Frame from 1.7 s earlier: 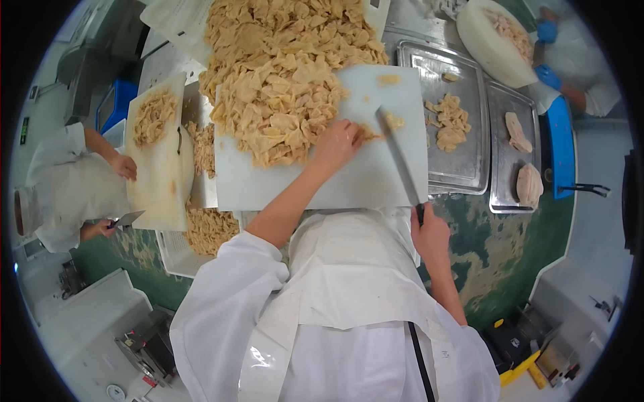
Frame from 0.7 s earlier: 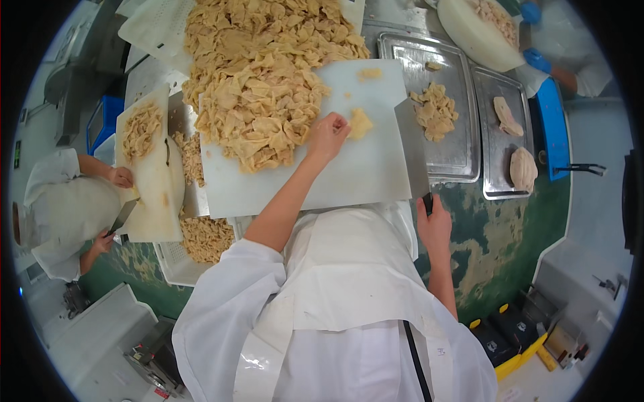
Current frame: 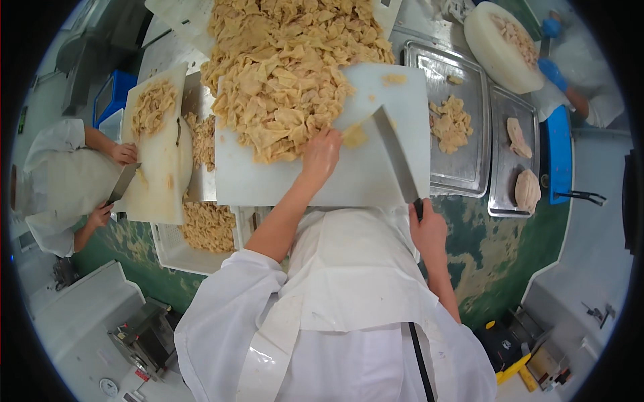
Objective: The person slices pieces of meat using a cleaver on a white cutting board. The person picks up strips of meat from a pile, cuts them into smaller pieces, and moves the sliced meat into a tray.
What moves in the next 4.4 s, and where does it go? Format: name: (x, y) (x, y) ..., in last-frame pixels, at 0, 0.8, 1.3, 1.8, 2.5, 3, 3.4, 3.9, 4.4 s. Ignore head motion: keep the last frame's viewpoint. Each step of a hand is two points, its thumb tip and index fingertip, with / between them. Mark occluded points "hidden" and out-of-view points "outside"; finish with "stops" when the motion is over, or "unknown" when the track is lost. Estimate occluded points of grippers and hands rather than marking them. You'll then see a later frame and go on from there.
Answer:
steel cleaver with black handle: (399, 163) (399, 165) (391, 169) (420, 164) (421, 163) (417, 167) (410, 168) (403, 179) (402, 157)
pale yellow meat piece: (353, 136) (377, 141) (416, 142) hidden hidden hidden hidden hidden hidden
pale yellow meat piece: hidden hidden hidden (350, 93) (380, 138) (389, 142) (388, 148) (391, 146) (381, 149)
left hand: (341, 140)/(338, 135) (368, 143)/(367, 138) (338, 70)/(331, 66) (343, 84)/(344, 75) (375, 156)/(372, 148) (379, 152)/(385, 146) (375, 151)/(379, 149) (382, 148)/(383, 146) (362, 129)/(364, 122)
right hand: (409, 207)/(417, 211) (411, 214)/(417, 216) (408, 213)/(415, 215) (423, 208)/(429, 213) (423, 208)/(428, 214) (420, 212)/(426, 218) (416, 220)/(422, 225) (413, 229)/(420, 232) (410, 209)/(418, 209)

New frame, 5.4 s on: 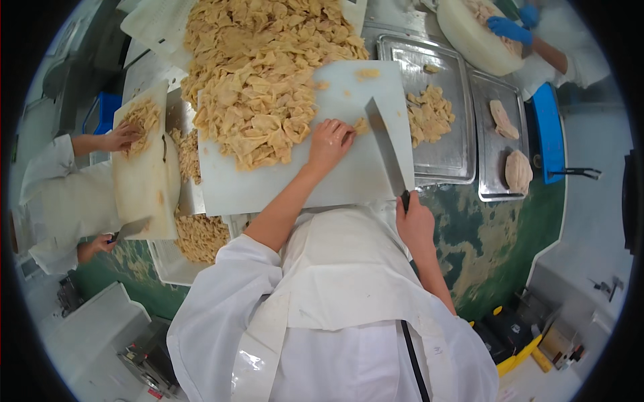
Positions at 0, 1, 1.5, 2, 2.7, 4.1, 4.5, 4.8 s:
steel cleaver with black handle: (387, 152) (420, 145) (408, 150) (410, 150) (405, 148) (413, 147) (408, 150) (403, 151)
flat pale yellow meat piece: hidden hidden (237, 76) (274, 70) (366, 132) hidden hidden hidden
long pale yellow meat strip: hidden hidden hidden hidden hidden (326, 111) (362, 135) (365, 130)
left hand: (352, 134)/(350, 130) (307, 114)/(302, 107) (233, 86)/(223, 79) (262, 64)/(263, 63) (350, 136)/(349, 126) (332, 120)/(326, 120) (349, 134)/(343, 129) (361, 135)/(360, 125)
right hand: (400, 198)/(407, 201) (425, 190)/(432, 188) (415, 195)/(422, 194) (417, 193)/(423, 194) (415, 197)/(422, 201) (421, 193)/(427, 195) (414, 195)/(420, 199) (411, 197)/(418, 201)

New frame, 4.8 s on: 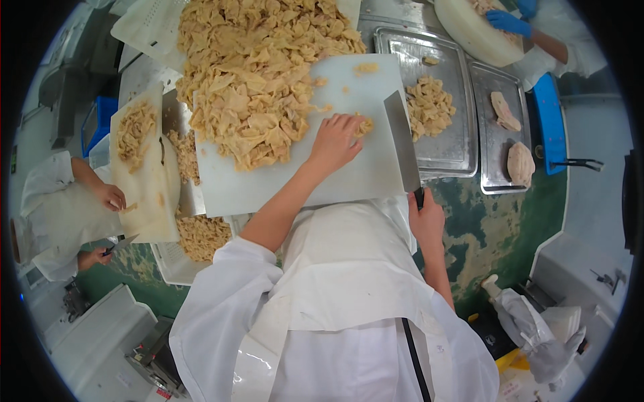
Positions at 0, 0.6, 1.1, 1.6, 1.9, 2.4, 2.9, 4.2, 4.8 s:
steel cleaver with black handle: (404, 148) (406, 147) (405, 146) (384, 149) (384, 148) (384, 165) (364, 169) (400, 165) (409, 154)
long pale yellow meat strip: (363, 127) (359, 125) (354, 126) (343, 133) (348, 144) (345, 146) (334, 154) (364, 150) (375, 125)
left hand: (360, 132)/(358, 122) (363, 121)/(358, 122) (357, 118)/(347, 118) (316, 130)/(309, 130) (325, 157)/(316, 155) (332, 165)/(323, 161) (325, 168)/(317, 163) (361, 147)/(361, 133) (368, 131)/(366, 125)
right hand: (412, 194)/(420, 198) (412, 192)/(419, 196) (412, 190)/(419, 195) (396, 198)/(405, 200) (398, 195)/(407, 199) (394, 220)/(403, 222) (387, 224)/(396, 225) (408, 213)/(415, 217) (416, 202)/(422, 208)

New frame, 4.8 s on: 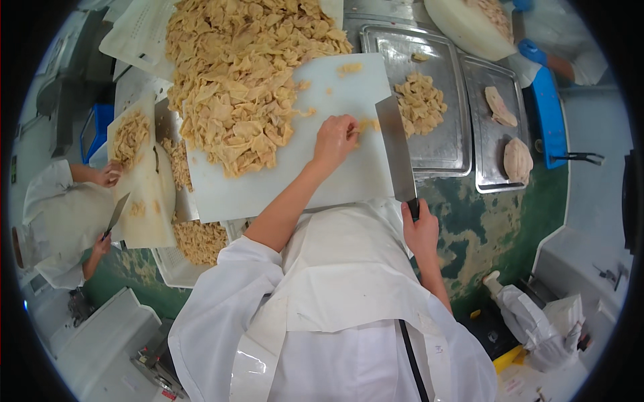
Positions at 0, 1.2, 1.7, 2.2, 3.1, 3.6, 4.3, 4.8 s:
steel cleaver with black handle: (397, 155) (358, 115) (372, 148) (358, 148) (365, 154) (401, 144) (375, 152) (371, 153)
long pale yellow meat strip: (362, 127) (354, 146) (355, 150) (349, 156) (348, 143) hidden hidden hidden
pale yellow meat strip: hidden hidden hidden hidden hidden (314, 125) (338, 130) (350, 126)
left hand: (355, 133)/(354, 126) (357, 147)/(352, 138) (352, 156)/(348, 145) (342, 163)/(343, 157) (318, 130)/(312, 120) (357, 129)/(357, 123) (325, 145)/(321, 137) (342, 133)/(340, 126)
right hand: (405, 204)/(412, 210) (387, 159)/(397, 160) (394, 194)/(404, 195) (380, 194)/(390, 196) (391, 202)/(399, 204) (413, 188)/(421, 190) (393, 204)/(402, 205) (391, 201)/(400, 203)

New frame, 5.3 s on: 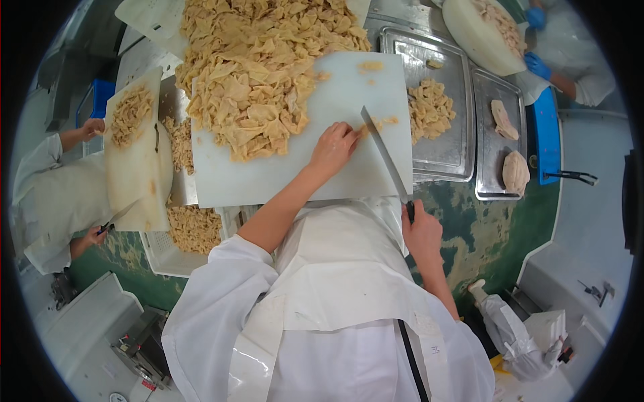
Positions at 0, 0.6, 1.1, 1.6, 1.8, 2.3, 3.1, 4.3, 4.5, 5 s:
steel cleaver with black handle: (388, 161) (379, 142) (409, 157) (385, 166) (351, 128) (368, 158) (403, 144) (401, 146) (392, 145) (408, 133)
pale yellow meat piece: hidden hidden hidden hidden hidden hidden (365, 119) (369, 79) (404, 20) hidden
left hand: (355, 140)/(358, 135) (353, 144)/(351, 138) (352, 145)/(351, 143) (348, 143)/(348, 140) (352, 146)/(352, 141) (309, 96)/(307, 88) (356, 129)/(352, 120) (370, 72)/(371, 74) (390, 8)/(393, 11) unknown
right hand: (405, 208)/(413, 210) (402, 189)/(411, 190) (420, 207)/(427, 209) (412, 204)/(419, 201) (380, 168)/(391, 167) (394, 199)/(403, 200) (414, 192)/(421, 196) (409, 192)/(415, 196) (406, 190)/(412, 193) (423, 179)/(426, 171)

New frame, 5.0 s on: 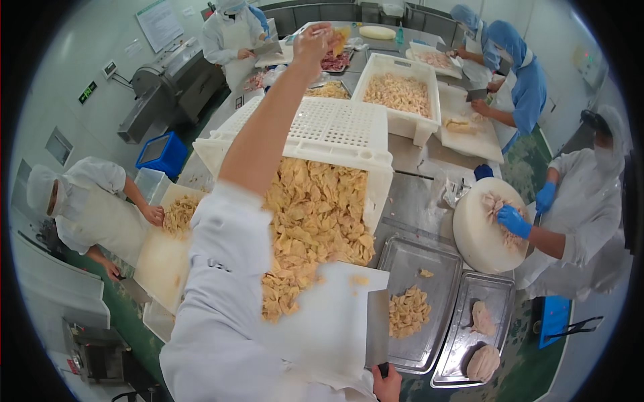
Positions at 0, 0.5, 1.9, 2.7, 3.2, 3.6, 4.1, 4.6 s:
steel cleaver with black handle: (377, 333) (364, 340) (375, 339) (354, 341) (373, 340) (361, 344) (344, 344) (335, 346)
yellow meat strip: hidden hidden (353, 310) (329, 318) hidden hidden hidden hidden
pale yellow meat strip: hidden hidden hidden hidden hidden (347, 320) (331, 324) (319, 324)
left hand: (330, 27)/(328, 23) (273, 182)/(274, 168) (347, 314)/(345, 306) (309, 306)/(307, 303) (340, 322)/(342, 312) (341, 325)/(343, 315) (322, 326)/(322, 319) (315, 325)/(314, 324)
right hand: (373, 370)/(382, 363) (361, 375)/(370, 378) (364, 371)/(369, 376) (349, 377)/(355, 381) (364, 375)/(371, 377) (354, 378)/(360, 382) (342, 380)/(348, 383) (337, 380)/(344, 383)

